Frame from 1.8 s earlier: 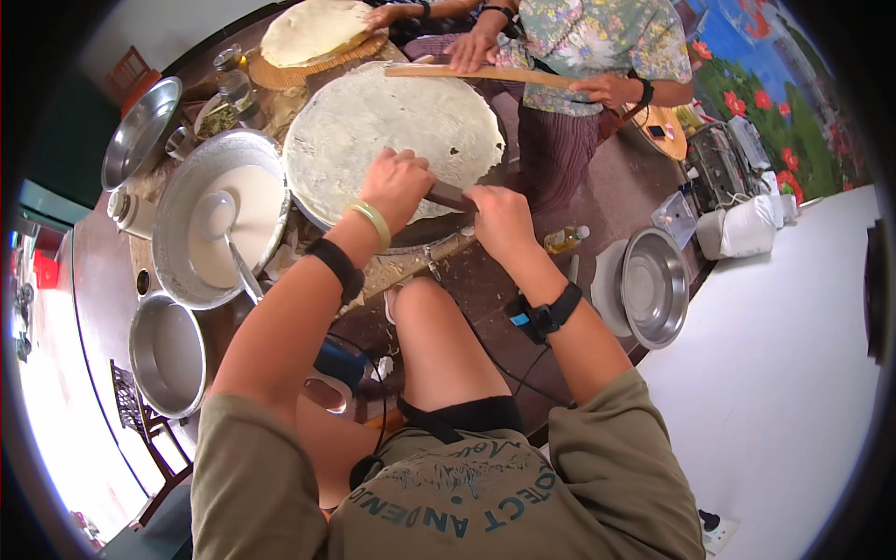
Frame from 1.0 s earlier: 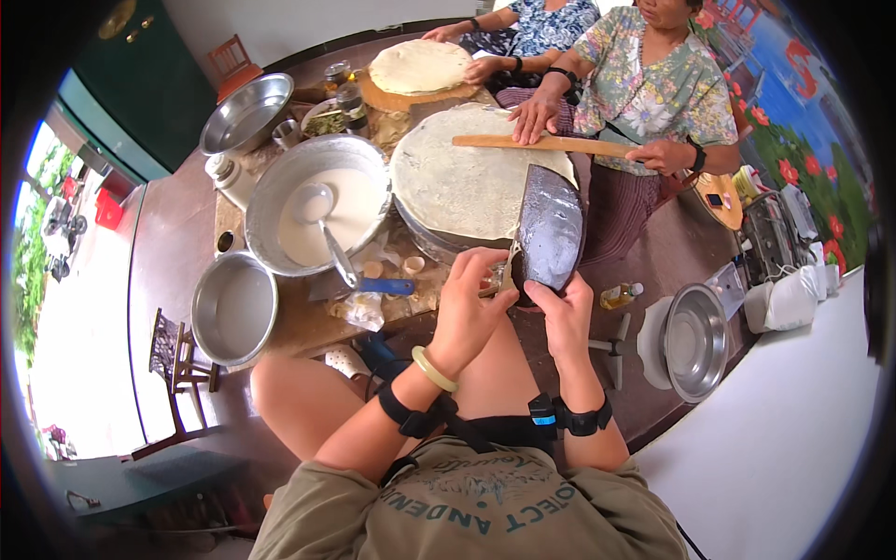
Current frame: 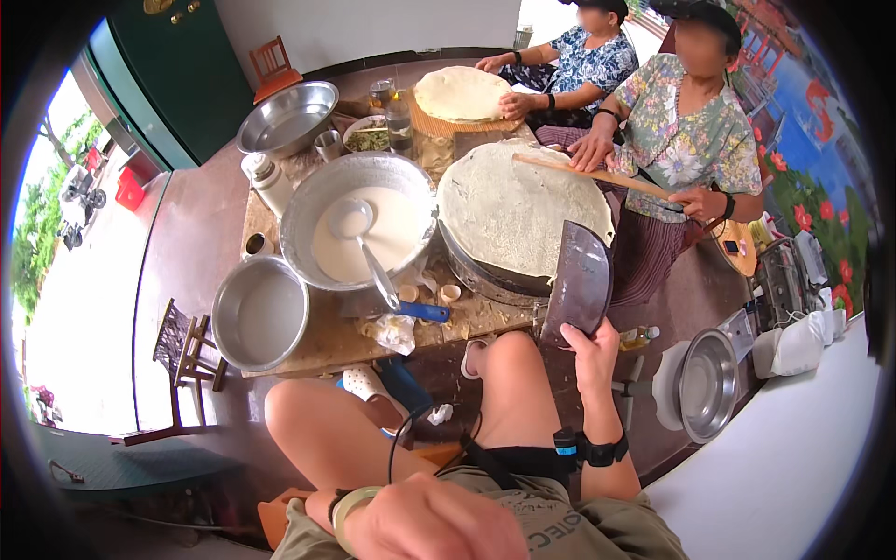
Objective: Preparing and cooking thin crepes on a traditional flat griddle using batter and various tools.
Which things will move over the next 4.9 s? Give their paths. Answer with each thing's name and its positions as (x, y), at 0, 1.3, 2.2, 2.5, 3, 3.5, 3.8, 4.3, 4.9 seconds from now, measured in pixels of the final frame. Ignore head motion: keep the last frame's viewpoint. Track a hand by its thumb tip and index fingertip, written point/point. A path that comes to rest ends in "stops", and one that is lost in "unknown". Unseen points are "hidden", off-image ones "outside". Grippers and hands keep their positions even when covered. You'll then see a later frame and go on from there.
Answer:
dark half-moon batter scraper: (580, 284) (531, 318) (551, 233) (519, 213) (508, 251) (558, 170) (530, 188) (511, 261) (545, 173)
left hand: outside (380, 315)/(380, 305) (418, 300)/(419, 265) (361, 221)/(361, 193) (360, 227)/(363, 208) (362, 225)/(367, 209) (360, 220)/(366, 205) (371, 218)/(378, 203) (366, 216)/(373, 202)
right hand: (566, 325)/(569, 309) (533, 356)/(530, 345) (581, 261)/(576, 236) (553, 229)/(539, 215) (527, 264)/(536, 247) (560, 176)/(575, 169) (558, 204)/(543, 187) (547, 274)/(526, 255) (549, 174)/(559, 171)

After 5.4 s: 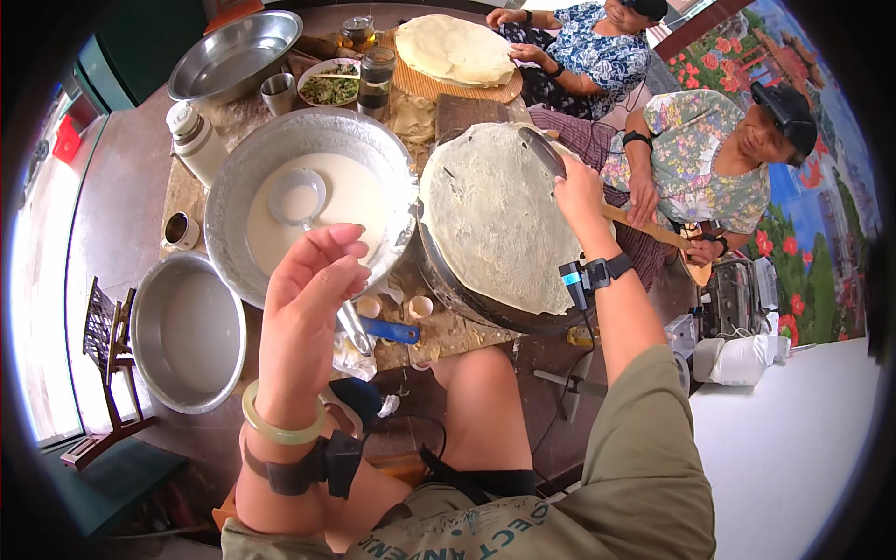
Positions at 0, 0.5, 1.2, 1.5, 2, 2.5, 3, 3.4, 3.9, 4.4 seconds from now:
dark half-moon batter scraper: (543, 153) (547, 154) (544, 157) (557, 150) (546, 159) (571, 165) (574, 173) (606, 243) (619, 344) (618, 352)
right hand: (559, 177)/(561, 159) (564, 177)/(564, 163) (565, 182)/(563, 169) (570, 176)/(577, 159) (570, 179)/(569, 168) (582, 191)/(592, 177) (582, 198)/(596, 179) (606, 265)/(613, 255) (617, 363)/(621, 356) (617, 370)/(621, 363)

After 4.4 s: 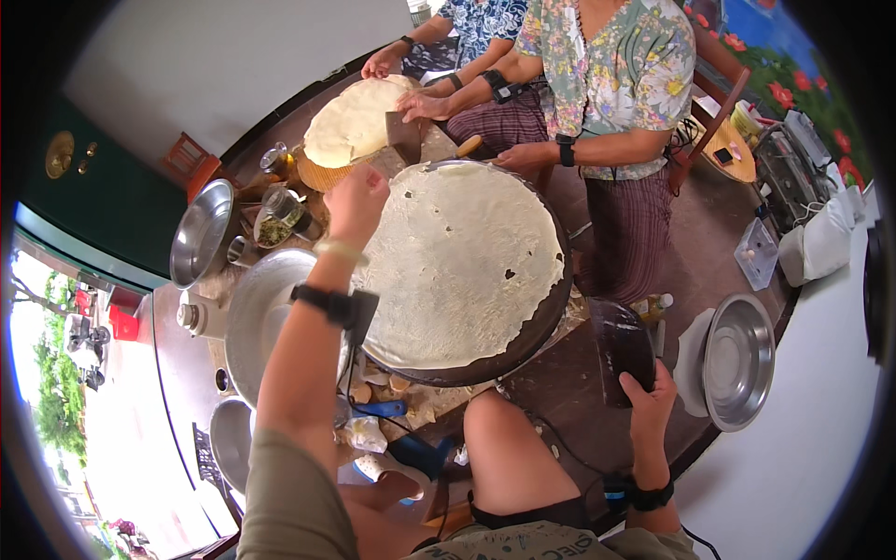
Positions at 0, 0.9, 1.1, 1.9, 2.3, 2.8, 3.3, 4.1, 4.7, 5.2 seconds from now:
dark half-moon batter scraper: (622, 350) (589, 403) (576, 365) (534, 336) (495, 300) (499, 290) (482, 314) (483, 352) (522, 311) (410, 320)
left hand: (381, 186)/(378, 189) (397, 430)/(390, 429) (400, 473)/(392, 463) (367, 506)/(356, 489) (419, 410)/(408, 372) (455, 300)/(471, 289) (449, 311)/(454, 310) (454, 347)/(459, 344) (422, 344)/(425, 297) (364, 333)/(373, 306)
right hand: (625, 373)/(631, 360) (593, 423)/(600, 411) (588, 386)/(593, 366) (588, 353)/(560, 338) (535, 301)/(514, 286) (534, 283)/(515, 278) (516, 314)/(503, 310) (520, 354)/(504, 346) (557, 363)/(552, 339) (459, 322)/(444, 307)

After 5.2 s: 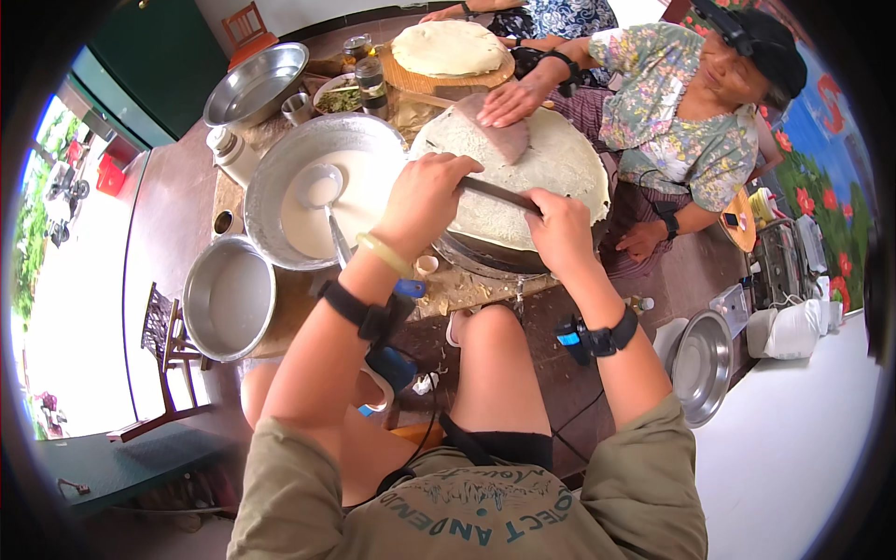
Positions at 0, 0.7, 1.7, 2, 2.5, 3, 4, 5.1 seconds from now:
dark half-moon batter scraper: (497, 193) (474, 205) (520, 126) (483, 183) (459, 222) (512, 145) (475, 188) (540, 174)
left hand: (453, 188)/(476, 167) (456, 206)/(459, 204) (359, 227)/(348, 175) (341, 227)/(325, 178) (332, 225)/(315, 185) (332, 223)/(315, 181) (327, 220)/(310, 180) (321, 213)/(299, 176)
right hand: (531, 213)/(525, 196) (509, 216)/(499, 207) (542, 144)/(544, 122) (540, 197)/(520, 179) (514, 220)/(497, 206) (519, 146)/(534, 148) (524, 202)/(510, 182) (553, 167)/(561, 171)

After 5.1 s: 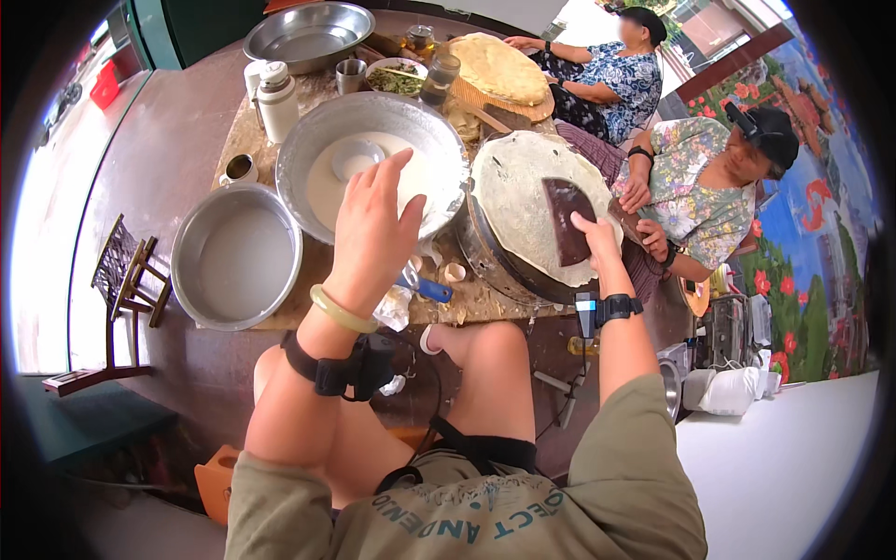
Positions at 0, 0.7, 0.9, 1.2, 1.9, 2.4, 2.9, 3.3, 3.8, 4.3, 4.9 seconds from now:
dark half-moon batter scraper: (570, 218) (388, 341) (346, 307) (328, 299) stops
blue-handled metal spatula: (420, 284) (420, 284) (420, 284) (400, 286) (554, 342) (585, 337) (582, 312) (593, 291) (591, 263) (600, 260) (597, 231)
large thin crepe with small holes: (540, 204) (540, 204) (540, 204) (540, 204) (540, 204) (540, 204) (550, 208) (549, 201) (554, 191) (552, 193) (542, 165)
left hand: (415, 201)/(408, 155) (226, 210)/(173, 183) (217, 226)/(166, 199) (221, 226)/(173, 194) (330, 212)/(318, 170) (520, 278)/(531, 263) (521, 259)/(521, 262) (527, 246)/(524, 248) (535, 224)/(529, 223) (544, 233)/(547, 205) (550, 190)/(541, 191)
right hand: (574, 213)/(575, 217) (409, 325)/(397, 316) (354, 302)/(351, 285) (409, 303)/(416, 283) (572, 387)/(578, 369) (584, 375)/(598, 361) (579, 350)/(592, 343) (596, 326)/(606, 319) (599, 291)/(604, 283) (612, 278)/(610, 275) (617, 249)/(616, 246)

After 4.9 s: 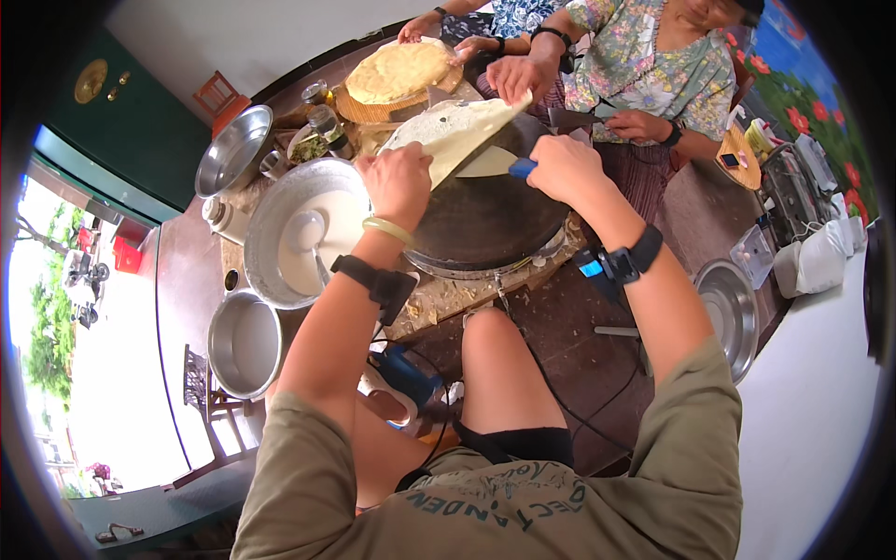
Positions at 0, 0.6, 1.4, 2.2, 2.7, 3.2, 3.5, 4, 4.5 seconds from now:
blue-handled metal spatula: (501, 165) (422, 178) (547, 219) (393, 142) (367, 149) (357, 157) (372, 126) (383, 118) (427, 334)
large thin crepe with small holes: (448, 132) (389, 107) (441, 57) stops
left hand: (425, 160)/(419, 166) (354, 133)/(344, 147) (502, 164)/(470, 99) (396, 236)/(373, 218) (389, 231)/(369, 217) (369, 236)/(351, 224) (361, 236)/(342, 224) (410, 267)/(379, 226) (150, 448)/(119, 429)
right hand: (538, 170)/(544, 166) (454, 168)/(455, 165) (593, 250)/(592, 221) (411, 123)/(411, 111) (370, 124)/(377, 117) (359, 134)/(364, 128) (379, 109)/(381, 100) (422, 137)/(423, 111) (468, 359)/(470, 341)

